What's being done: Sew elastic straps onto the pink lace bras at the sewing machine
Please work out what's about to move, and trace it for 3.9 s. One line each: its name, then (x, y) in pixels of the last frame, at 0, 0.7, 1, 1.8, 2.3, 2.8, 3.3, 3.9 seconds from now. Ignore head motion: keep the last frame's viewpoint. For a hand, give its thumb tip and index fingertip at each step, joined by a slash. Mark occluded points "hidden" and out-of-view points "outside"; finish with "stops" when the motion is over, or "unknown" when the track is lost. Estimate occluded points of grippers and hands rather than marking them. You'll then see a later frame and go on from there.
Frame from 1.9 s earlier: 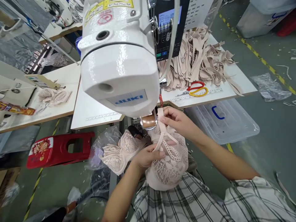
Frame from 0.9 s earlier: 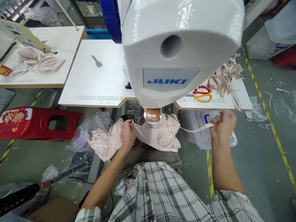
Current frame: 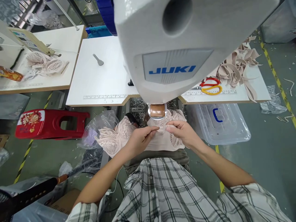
pink lace bra: (163, 139) (177, 135) (176, 135) (164, 141) (165, 142) (168, 140) (167, 140) (167, 130)
left hand: (154, 132)/(158, 134) (154, 142)/(158, 145) (152, 139)/(153, 143) (155, 130)/(156, 133) (155, 127)/(157, 131) (161, 129)/(164, 129) (163, 127)/(165, 127) (153, 118)/(153, 117)
right hand: (164, 128)/(163, 131) (160, 150)/(159, 153) (158, 146)/(159, 150) (159, 136)/(154, 138) (161, 131)/(157, 134) (164, 127)/(165, 133) (165, 131)/(164, 135) (163, 112)/(170, 118)

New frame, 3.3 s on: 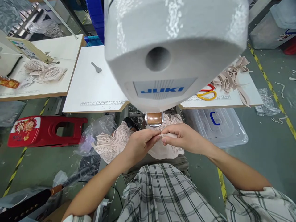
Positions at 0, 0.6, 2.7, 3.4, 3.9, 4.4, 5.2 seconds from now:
pink lace bra: (165, 148) (164, 138) (167, 129) (169, 129) (164, 130) (137, 154) (149, 150)
left hand: (160, 136)/(162, 134) (150, 127)/(150, 124) (148, 123)/(150, 130) (150, 124)/(153, 119) (146, 124)/(145, 121) (130, 133)/(131, 142) (145, 132)/(146, 137)
right hand: (162, 138)/(161, 143) (160, 120)/(166, 126) unknown

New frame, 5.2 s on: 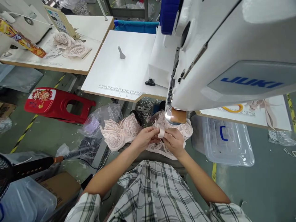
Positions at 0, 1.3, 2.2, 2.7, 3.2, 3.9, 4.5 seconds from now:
pink lace bra: (161, 146) (176, 147) (167, 148) (163, 146) (164, 144) (169, 143) (189, 142)
red and yellow scissors: (232, 109) (228, 110) (178, 144) (176, 143) (179, 143) (229, 105) (229, 105)
left hand: (163, 127)/(160, 132) (167, 127)/(166, 134) (162, 129)/(163, 135) (164, 126)/(162, 134) (160, 122)/(158, 129) (154, 122)/(153, 127) (180, 123)/(176, 133)
right hand: (162, 134)/(157, 134) (227, 112)/(226, 108) (178, 146)/(176, 139) (174, 147)/(174, 137) (178, 145)/(175, 136) (195, 124)/(192, 123) (190, 120)/(192, 125)

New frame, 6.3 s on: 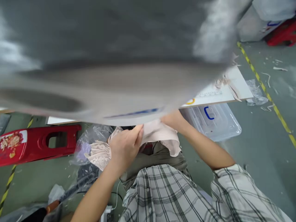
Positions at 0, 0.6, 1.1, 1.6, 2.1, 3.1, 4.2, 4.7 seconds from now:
pink lace bra: (161, 134) (163, 133) (169, 132) (168, 139) (162, 149) (158, 162) (158, 163) (164, 166)
left hand: (141, 129)/(142, 126) (142, 130)/(143, 126) (150, 130)/(152, 128) (142, 134)/(147, 132) (157, 154)/(152, 141) (150, 165)/(153, 165) (150, 168)/(151, 165) unknown
right hand: (149, 106)/(148, 107) (152, 107)/(151, 108) (156, 106)/(155, 106) (157, 111)/(157, 114) (159, 143)/(159, 144) (158, 172)/(155, 176) (165, 165)/(159, 165) unknown

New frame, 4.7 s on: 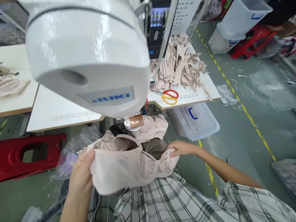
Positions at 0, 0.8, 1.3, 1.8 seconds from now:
pink lace bra: (150, 158) (158, 163) (145, 162) (143, 160)
pink elastic strap: hidden (175, 66) (166, 132) (149, 142)

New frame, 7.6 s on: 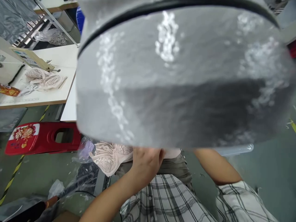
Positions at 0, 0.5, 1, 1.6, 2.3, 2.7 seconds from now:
pink lace bra: (170, 153) (167, 152) (164, 151) (166, 145) (178, 155) (189, 177)
pink elastic strap: hidden hidden (179, 146) (173, 136) (167, 126) (173, 150)
left hand: (162, 144)/(163, 130) (163, 147)/(162, 131) (150, 136)/(149, 129) (149, 135)/(144, 131) (155, 151)/(151, 140) (165, 153)/(168, 155)

